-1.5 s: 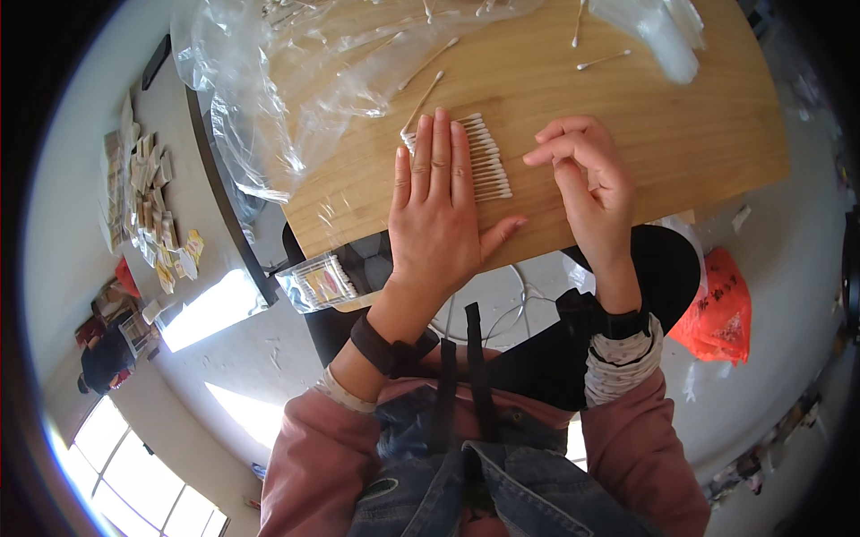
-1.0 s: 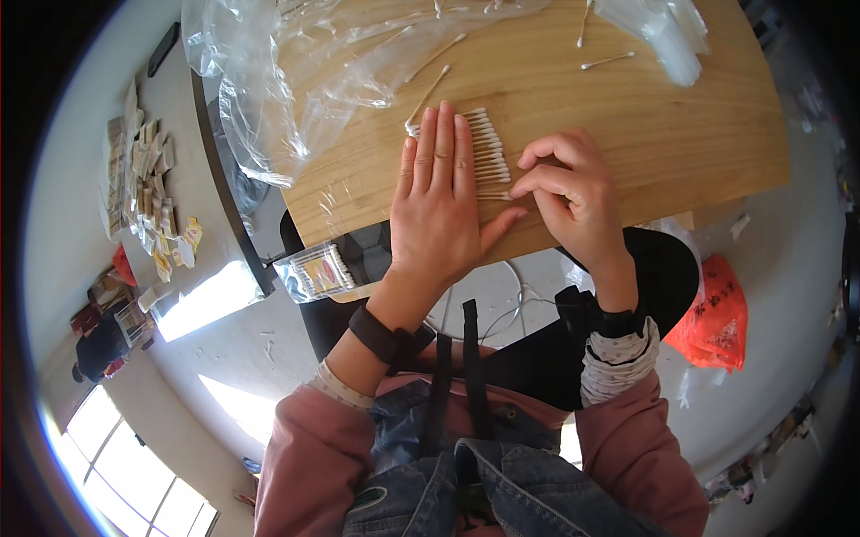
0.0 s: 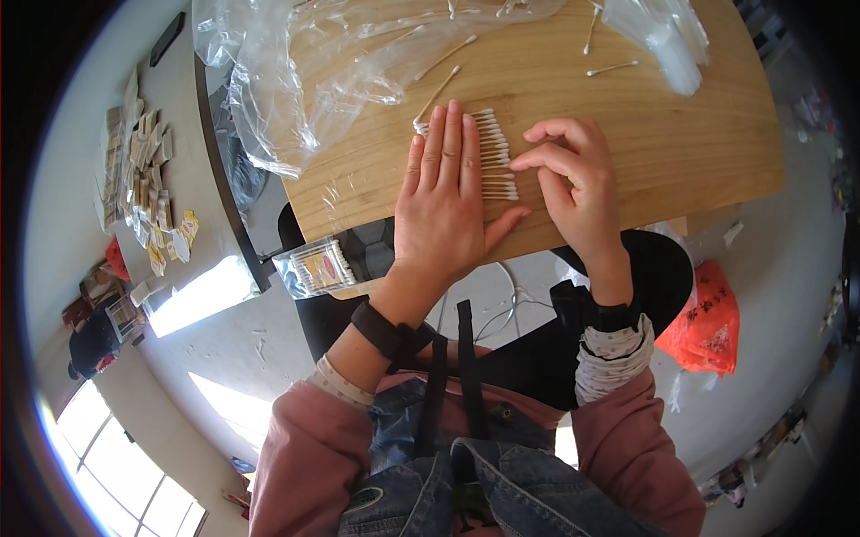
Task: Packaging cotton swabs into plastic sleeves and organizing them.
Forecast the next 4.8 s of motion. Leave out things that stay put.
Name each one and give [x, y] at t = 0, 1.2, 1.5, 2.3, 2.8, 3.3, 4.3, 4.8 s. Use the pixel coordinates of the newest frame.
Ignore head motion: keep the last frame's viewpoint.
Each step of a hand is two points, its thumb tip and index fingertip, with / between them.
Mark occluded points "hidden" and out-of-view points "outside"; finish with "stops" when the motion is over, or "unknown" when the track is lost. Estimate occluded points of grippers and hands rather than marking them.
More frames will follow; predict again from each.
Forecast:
right hand: [541, 164]/[525, 167] [542, 164]/[526, 171] [544, 163]/[523, 168] [545, 151]/[520, 146] [544, 141]/[513, 133] [529, 134]/[507, 129] [551, 164]/[538, 171] [551, 193]/[531, 198]

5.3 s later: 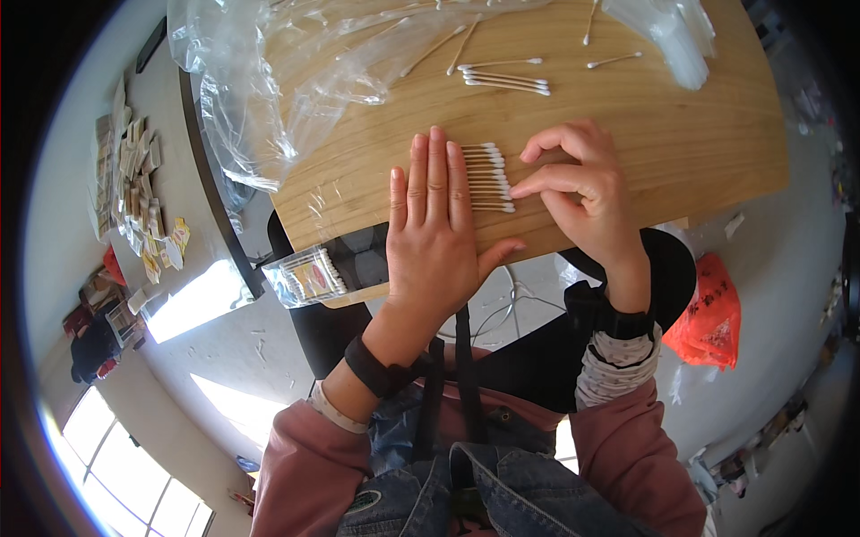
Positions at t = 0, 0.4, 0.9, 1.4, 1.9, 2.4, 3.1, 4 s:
row of cotton swabs: hidden hidden hidden hidden [480, 186] [457, 197] [412, 219] [382, 238]
clear plastic sleeve with yellow label: [305, 277] [305, 277] [305, 277] [305, 277] [305, 277] [305, 277] [305, 277] [338, 263]
right hand: [542, 182]/[525, 193] [540, 172]/[522, 184] [537, 166]/[517, 174] [539, 157]/[516, 161] [537, 117]/[517, 97] [454, 126]/[452, 77] [417, 160]/[390, 109] [387, 184]/[350, 141]

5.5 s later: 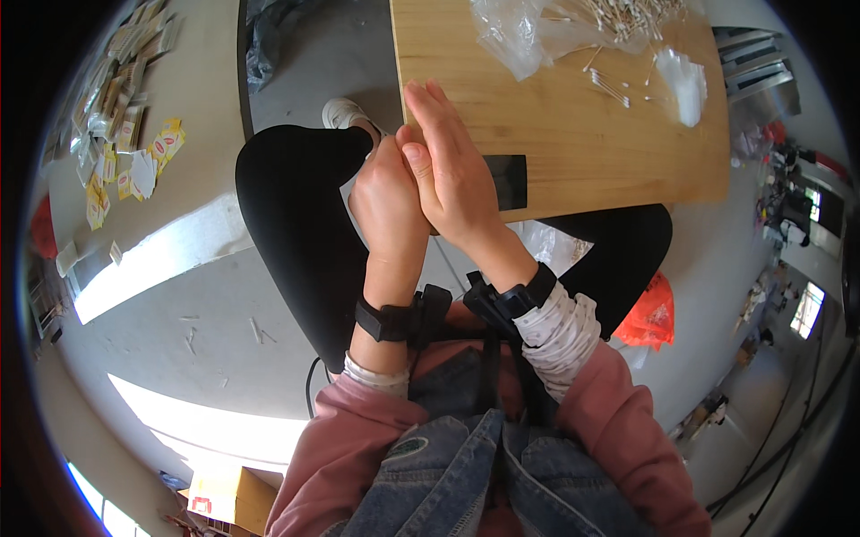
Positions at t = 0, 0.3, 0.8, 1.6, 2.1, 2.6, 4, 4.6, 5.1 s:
row of cotton swabs: hidden [447, 189] [417, 193] hidden hidden hidden [450, 190] stops
clear plastic sleeve with yellow label: hidden [434, 195] [421, 193] [502, 187] [566, 186] stops
small bunch of cotton swabs: [609, 87] [609, 87] [609, 87] [572, 78] [543, 102] [540, 104] [588, 110] [578, 123] [577, 131]
single cotton swab: [654, 99] [654, 99] [654, 99] [654, 99] [654, 99] [654, 99] hidden [610, 103] hidden
left hand: [413, 134]/[413, 161] [394, 129]/[390, 168] [367, 136]/[359, 152] [526, 21]/[533, 8] [541, 30]/[535, 18] [559, 14]/[554, 3] [574, 116]/[585, 92] [564, 145]/[583, 92] [583, 166]/[575, 95]
right hand: [405, 144]/[413, 88] [522, 133]/[494, 74] [527, 134]/[548, 88] [589, 93]/[593, 87] [562, 116]/[563, 106] [558, 115]/[562, 108] [635, 96]/[638, 83] [604, 102]/[605, 94] [634, 100]/[637, 86]

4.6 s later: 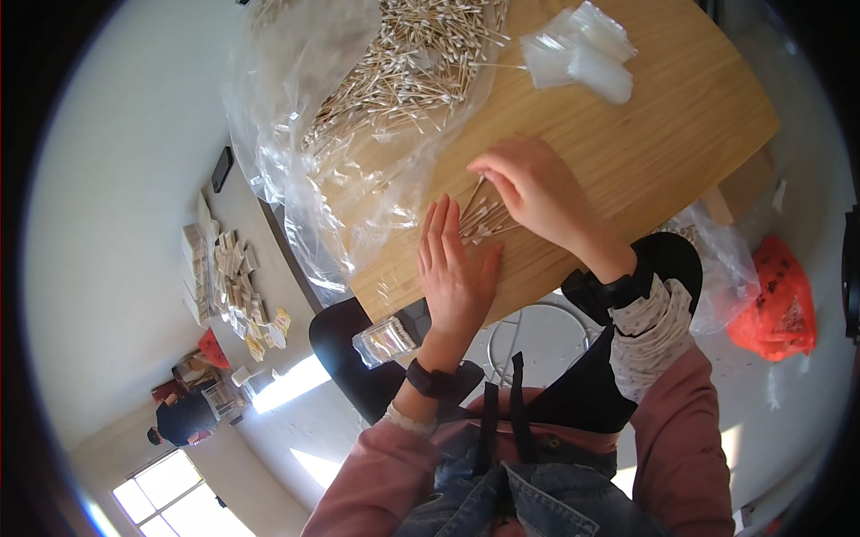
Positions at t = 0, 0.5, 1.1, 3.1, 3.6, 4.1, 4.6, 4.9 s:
small bunch of cotton swabs: [484, 222] [501, 222] [471, 232] [470, 237] [487, 207] [481, 236] [493, 231] [493, 233]
single cotton swab: hidden hidden hidden hidden hidden hidden [494, 216] [566, 180]
left hand: [491, 245]/[454, 201] [535, 245]/[472, 193] [460, 261]/[447, 239] [444, 231]/[442, 205] [523, 217]/[447, 174] [505, 261]/[433, 209] [537, 265]/[464, 206] [531, 260]/[464, 205]
right hand: [490, 185]/[481, 179] [517, 152]/[505, 136] [490, 199]/[470, 178] [468, 192]/[474, 172] [525, 163]/[526, 148] [509, 182]/[507, 163] [514, 206]/[504, 199] [606, 182]/[595, 172]

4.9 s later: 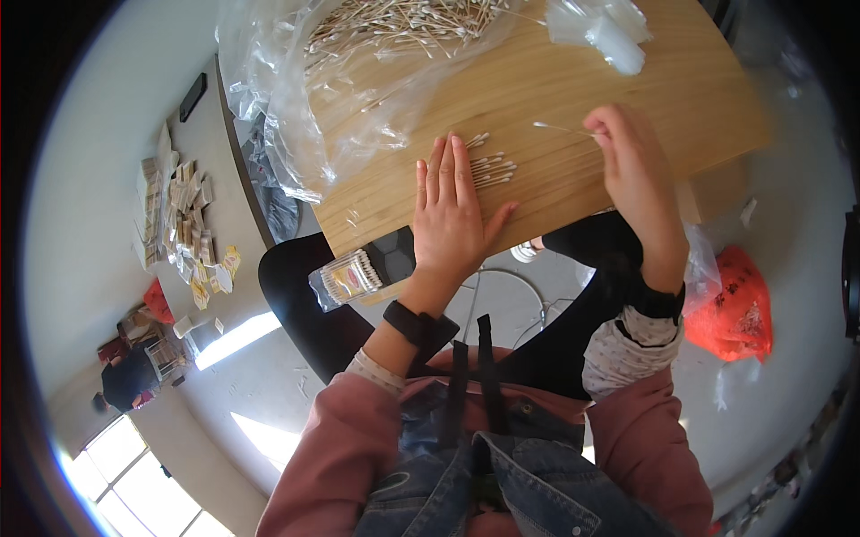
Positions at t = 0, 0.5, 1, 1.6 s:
small bunch of cotton swabs: [485, 168] [490, 155] [465, 166] [460, 167]
left hand: [516, 205]/[457, 137] [531, 194]/[466, 123] [426, 176]/[400, 136] [396, 167]/[403, 130]
right hand: [606, 138]/[598, 125] [665, 157]/[664, 135] [554, 112]/[527, 96] [509, 126]/[483, 105]

